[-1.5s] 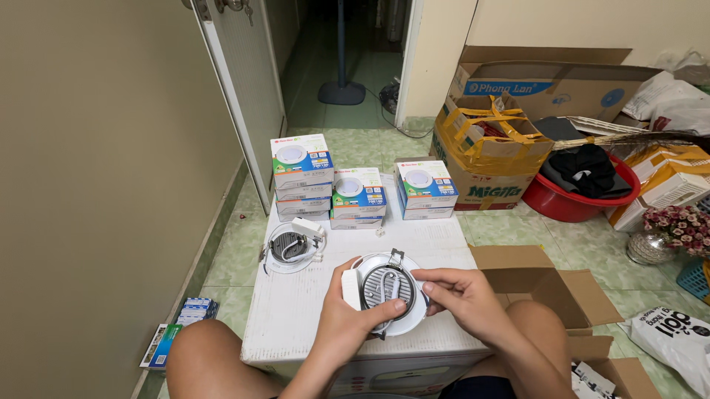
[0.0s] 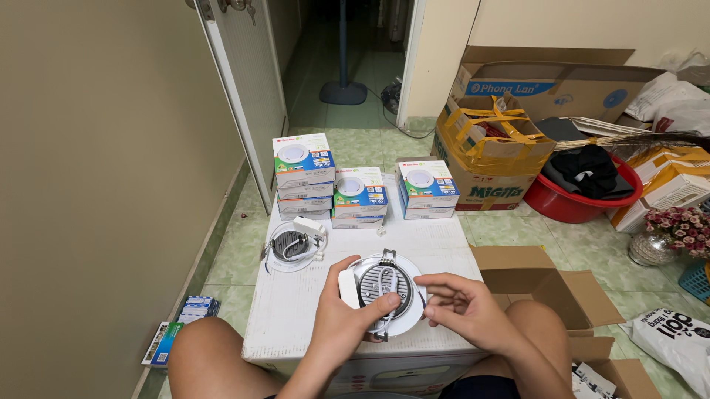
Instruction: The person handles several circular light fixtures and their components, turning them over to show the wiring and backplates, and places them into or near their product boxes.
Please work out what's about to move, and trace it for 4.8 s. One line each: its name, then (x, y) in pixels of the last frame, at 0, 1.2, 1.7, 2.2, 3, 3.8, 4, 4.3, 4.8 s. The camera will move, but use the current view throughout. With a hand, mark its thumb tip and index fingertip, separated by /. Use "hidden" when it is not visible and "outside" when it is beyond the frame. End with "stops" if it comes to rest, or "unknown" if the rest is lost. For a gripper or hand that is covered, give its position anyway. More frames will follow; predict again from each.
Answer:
round white LED downlight with driver: (385, 292) (394, 300) (404, 303) (384, 285) (384, 308) (387, 257) (391, 252) (390, 268) (378, 256)
white and blue downlight product box: (427, 185) (427, 185) (427, 185) (427, 185) (428, 180) (417, 311) (423, 311) stops
left hand: (394, 298)/(361, 260) (405, 311)/(375, 263) (419, 321)/(381, 266) (401, 305)/(362, 254) (359, 302)/(362, 294) (396, 267)/(361, 234) (397, 261)/(365, 232) (398, 277)/(370, 247) (386, 259)/(355, 237)
right hand: (425, 310)/(416, 282) (430, 318)/(430, 301) (426, 302)/(436, 299) (436, 266)/(435, 263) (402, 187)/(449, 163) (424, 335)/(412, 281) (429, 317)/(398, 279) (433, 316)/(397, 259) (429, 322)/(419, 264)

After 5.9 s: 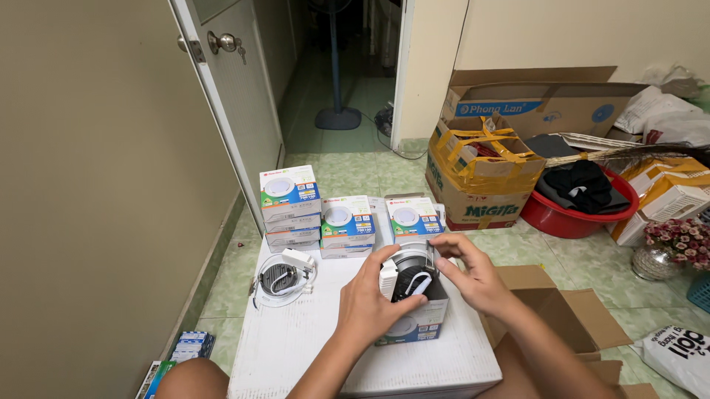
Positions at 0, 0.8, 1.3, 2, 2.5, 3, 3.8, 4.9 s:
left hand: (423, 299)/(397, 248) (429, 301)/(390, 251) (432, 297)/(393, 251) (433, 295)/(393, 244) (432, 293)/(391, 249) (425, 288)/(391, 254) (429, 299)/(395, 265) (410, 287)/(404, 265)
right hand: (439, 259)/(431, 242) (444, 252)/(432, 238) (449, 252)/(436, 236) (447, 270)/(435, 231) (445, 270)/(433, 232) (445, 265)/(429, 230) (442, 272)/(423, 236) (441, 277)/(419, 251)

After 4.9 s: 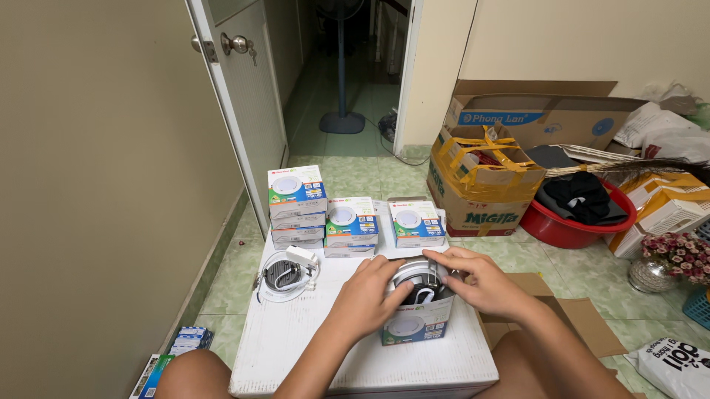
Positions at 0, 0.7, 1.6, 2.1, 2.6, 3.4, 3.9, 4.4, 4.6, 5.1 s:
round white LED downlight with driver: (418, 282) (417, 278) (415, 278) (414, 283) (414, 287) (412, 291) (413, 290) (414, 295) (417, 298) (414, 302)
left hand: (412, 285)/(407, 264) (394, 265)/(396, 264) (390, 263)/(396, 263) (387, 271)/(398, 261) (389, 274)/(397, 260) (391, 279)/(402, 267) (391, 278)/(401, 266) (400, 290)/(407, 272) (404, 298)/(410, 273) (393, 305)/(392, 300)
right hand: (442, 277)/(422, 252) (434, 299)/(435, 247) (431, 294)/(439, 265) (431, 301)/(444, 266) (449, 288)/(438, 276) (437, 304)/(434, 286) (435, 303)/(435, 277) (435, 311)/(437, 286) (436, 312)/(437, 292) (438, 312)/(438, 301)

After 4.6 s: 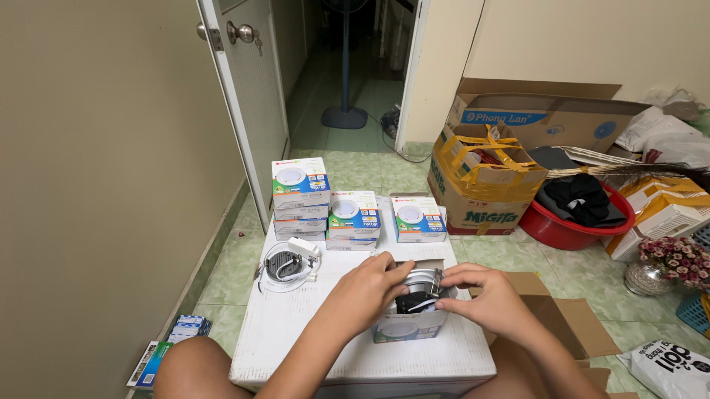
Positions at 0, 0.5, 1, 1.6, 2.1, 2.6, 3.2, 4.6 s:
round white LED downlight with driver: (418, 292) (415, 296) (411, 298) (405, 298) (372, 303) (339, 311) (360, 288) (369, 219)
white and blue downlight product box: (410, 318) (411, 317) (415, 313) (411, 307) (378, 307) (343, 314) (363, 296) (372, 237)
small white wire connector: (374, 254) (374, 254) (374, 254) (374, 254) (374, 254) (384, 255) (395, 256) (370, 203)
left hand: (406, 291)/(412, 267) (394, 298)/(394, 293) (408, 332)/(396, 291) (408, 338)/(381, 283) (372, 326)/(363, 293) (335, 337)/(326, 304) (358, 318)/(350, 281) (363, 208)/(367, 193)
right hand: (437, 306)/(439, 286) (440, 305)/(439, 295) (433, 325)/(422, 286) (423, 332)/(435, 274) (422, 324)/(402, 288) (375, 264)/(363, 251) (384, 258)/(388, 255) (375, 224)/(374, 196)

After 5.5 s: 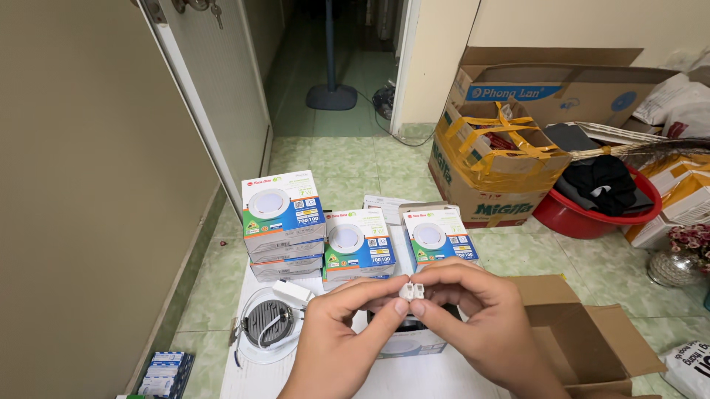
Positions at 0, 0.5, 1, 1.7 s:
left hand: (405, 304)/(410, 279) (407, 305)/(409, 279) (408, 309)/(409, 276) (408, 309)/(397, 268)

